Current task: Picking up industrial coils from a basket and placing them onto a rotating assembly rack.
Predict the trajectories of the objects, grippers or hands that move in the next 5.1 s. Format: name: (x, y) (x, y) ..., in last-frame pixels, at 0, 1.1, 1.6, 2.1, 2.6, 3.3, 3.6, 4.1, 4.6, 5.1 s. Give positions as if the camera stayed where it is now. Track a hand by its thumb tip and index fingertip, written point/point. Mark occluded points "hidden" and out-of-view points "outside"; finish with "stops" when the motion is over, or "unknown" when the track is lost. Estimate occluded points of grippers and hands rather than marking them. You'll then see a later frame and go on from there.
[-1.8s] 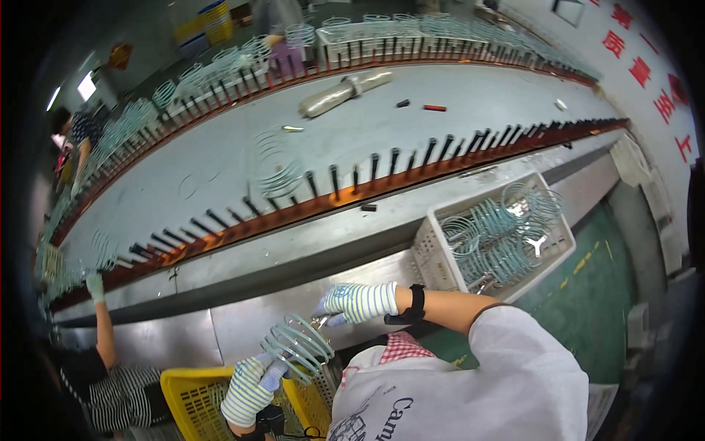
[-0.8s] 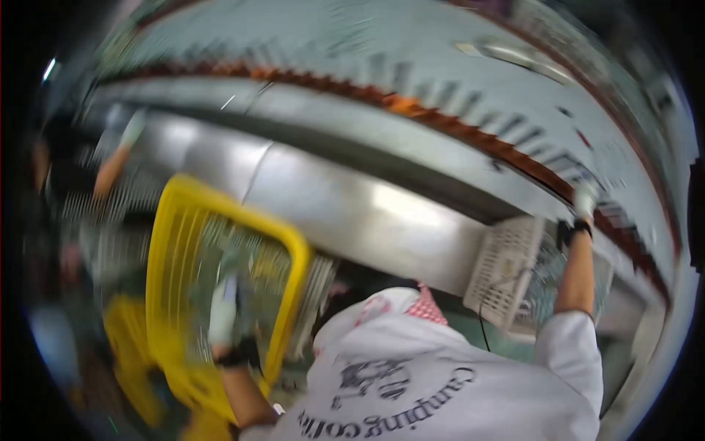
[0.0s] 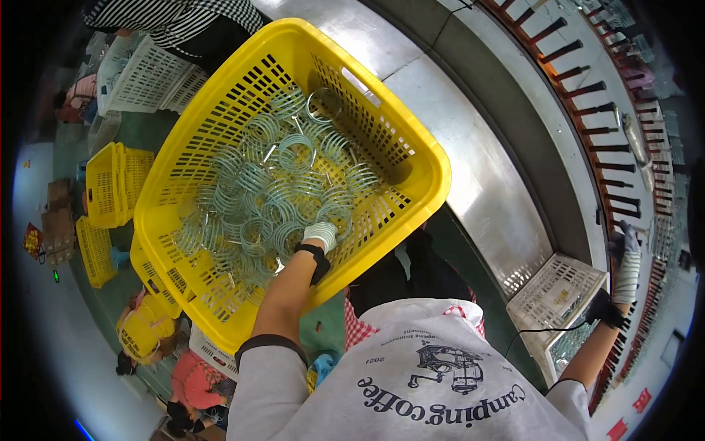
pale green wire coil: (334, 219) (294, 207) (271, 176) (285, 194) (398, 222) (632, 328) (621, 307) (635, 321) stops
pale green wire coil: hidden hidden hidden hidden hidden hidden hidden (364, 225) (402, 267) (508, 363)
left hand: (331, 239)/(329, 235) (276, 197)/(280, 193) (303, 190)/(280, 181) (290, 181)/(284, 179) (301, 184)/(300, 182) (328, 234)/(319, 222) (357, 257)/(350, 247) (378, 250)/(376, 236) (389, 273)/(388, 267) (487, 380)/(493, 373)
right hand: (629, 228)/(621, 221) (342, 215)/(339, 203) (325, 178)/(321, 175) (333, 196)/(334, 198) (383, 220)/(373, 222) (624, 290)/(625, 286) (601, 279)/(600, 279) (568, 310)/(575, 298) (527, 346)/(530, 333) (495, 377)/(507, 355)

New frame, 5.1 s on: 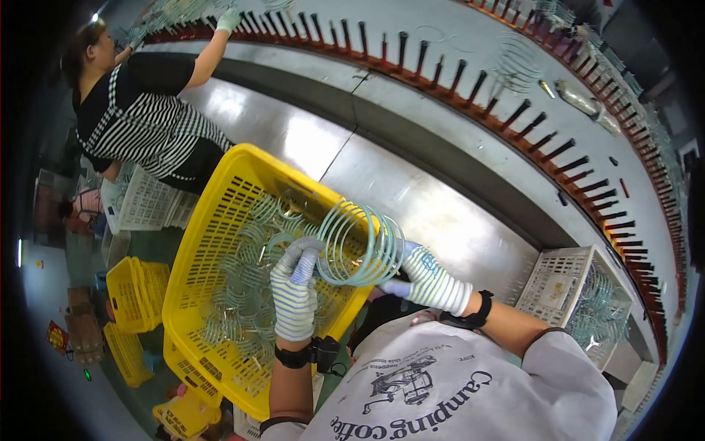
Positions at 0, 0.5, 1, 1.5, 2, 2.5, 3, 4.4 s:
pale green wire coil: (361, 243) (591, 263) (638, 262) (636, 190) (611, 162) (605, 131) (611, 133) (527, 35)
pale green wire coil: hidden hidden hidden hidden hidden (373, 288) (367, 296) (351, 388)
left hand: (309, 251)/(315, 243) (426, 262)/(429, 254) (440, 271)/(435, 250) (352, 323)/(344, 308) (340, 299)/(336, 290) (356, 285)/(355, 282) (366, 299)/(361, 302) (324, 402)/(323, 396)
right hand: (385, 285)/(379, 247) (487, 277)/(490, 298) (548, 266)/(534, 275) (607, 187)/(605, 184) (584, 168)/(582, 161) (581, 146)/(578, 139) (578, 134)/(578, 128) (490, 50)/(485, 59)

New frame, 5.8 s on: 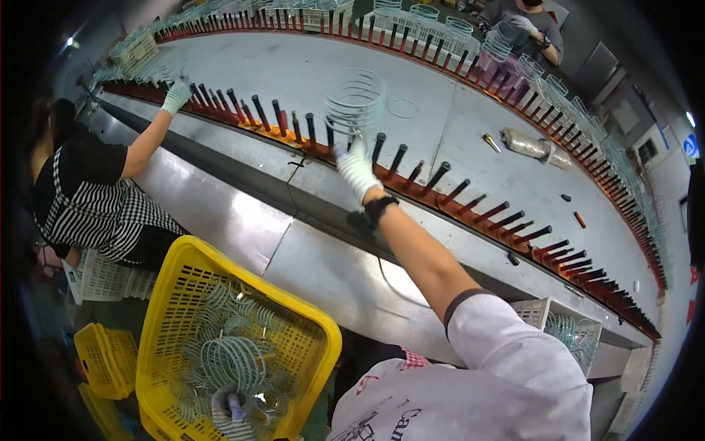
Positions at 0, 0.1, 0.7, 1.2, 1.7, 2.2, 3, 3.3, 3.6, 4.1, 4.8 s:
pale green wire coil: (233, 366) (241, 364) (470, 305) (589, 219) (574, 186) (522, 188) stops
pale green wire coil: hidden hidden hidden hidden hidden (305, 424) (391, 436) (469, 388) (526, 374) (627, 289) (626, 272)
left hand: (233, 396)/(235, 390) (238, 396)/(240, 389) (355, 360)/(350, 332) (319, 397)/(323, 386) outside (328, 430)/(320, 436) outside/(326, 438) outside/(279, 438) outside outside (528, 417)/(517, 409)
right hand: (340, 153)/(348, 137) (333, 176)/(342, 155) (425, 322)/(414, 309) (549, 219)/(546, 221) (546, 197)/(543, 192) (488, 287)/(484, 271) (428, 418)/(419, 411) (474, 380)/(461, 383) (507, 376)/(491, 389) (604, 266)/(596, 266) (581, 310)/(581, 292)

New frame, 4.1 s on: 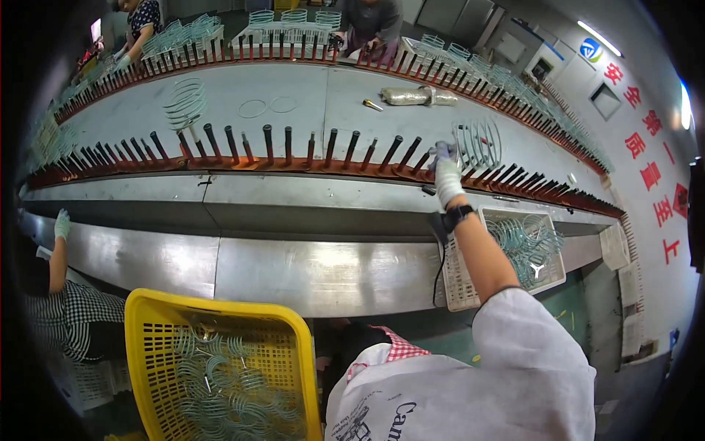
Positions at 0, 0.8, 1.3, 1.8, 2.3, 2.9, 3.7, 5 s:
pale green wire coil: (477, 146) (461, 129) (461, 129) (461, 129) (461, 129) hidden hidden hidden
pale green wire coil: hidden (341, 304) (450, 273) (492, 268) (570, 177) (533, 157) (462, 130) (462, 130)
pale green wire coil: hidden hidden hidden hidden hidden hidden (380, 410) (418, 394)
left hand: outside (372, 333)/(360, 327) (457, 294)/(441, 283) (499, 295)/(487, 289) (474, 330)/(446, 329) (430, 395)/(410, 394) (382, 409)/(371, 413) (409, 408)/(402, 406)
right hand: (442, 142)/(436, 148) (429, 195)/(421, 179) (475, 275)/(461, 278) (513, 265)/(501, 280) (542, 183)/(538, 178) (507, 172)/(504, 168) (502, 222)/(494, 214) (489, 261)/(479, 260)

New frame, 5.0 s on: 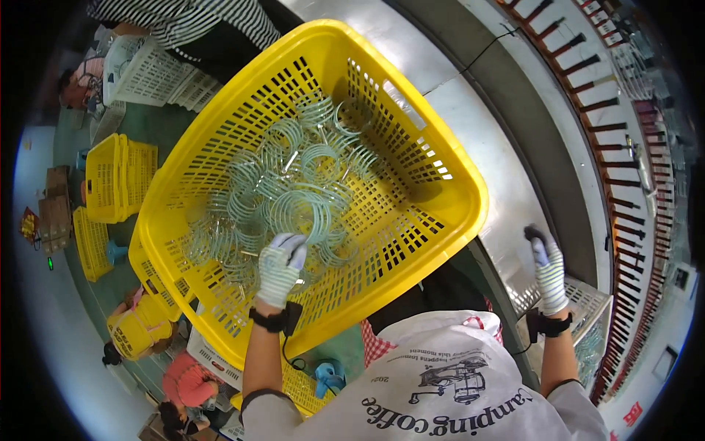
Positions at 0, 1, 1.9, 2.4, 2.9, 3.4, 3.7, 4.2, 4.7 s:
pale green wire coil: (301, 218) (585, 263) (577, 307) (632, 348) (648, 298) hidden hidden hidden hidden
pale green wire coil: hidden hidden hidden hidden hidden hidden (411, 311) (403, 304) (487, 438)
thin wire ring: hidden hidden (492, 214) (511, 265) stops
left hand: (303, 248)/(302, 239) (539, 215)/(539, 191) (556, 298)/(556, 283) (522, 318)/(528, 304) (439, 374)/(427, 365) (399, 326)/(399, 320) (397, 272)/(400, 275) (398, 269)/(394, 267) (439, 389)/(438, 388)
right hand: (537, 240)/(532, 227) (550, 246)/(551, 236) (561, 300)/(566, 291) (624, 282)/(625, 275) (626, 254)/(629, 249) (612, 293)/(616, 278) (569, 347)/(573, 334) (541, 372)/(545, 354) (499, 376)/(508, 363)

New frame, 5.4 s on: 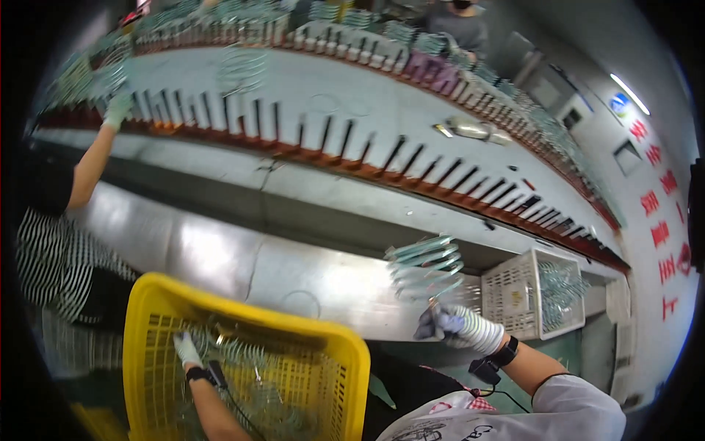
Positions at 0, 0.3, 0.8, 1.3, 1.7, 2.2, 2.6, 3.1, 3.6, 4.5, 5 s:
pale green wire coil: (424, 268) (547, 205) (474, 149) (446, 164) (484, 158) (484, 158) (484, 158) (484, 158) (484, 158) hidden hidden
pale green wire coil: (198, 342) (233, 359) (297, 391) (513, 322) (562, 327) (610, 283) (621, 282) (633, 272) (636, 265) (602, 196) (603, 195)
left hand: (185, 332)/(182, 329) (215, 353)/(212, 352) (285, 411)/(275, 404) (459, 363)/(448, 355) (515, 369)/(503, 363) (567, 324)/(567, 314) (583, 315)/(579, 311) (600, 302)/(596, 292) (599, 302)/(598, 285) (536, 406)/(526, 409) (481, 392)/(468, 395)
right hand: (440, 314)/(422, 321) (512, 224)/(506, 226) (447, 173)/(445, 176) (430, 178)/(430, 178) (493, 286)/(470, 281) (563, 307)/(550, 311) (580, 306)/(569, 309) (597, 294)/(588, 302) (605, 284)/(603, 295) (578, 208)/(573, 206) (606, 279)/(597, 273)

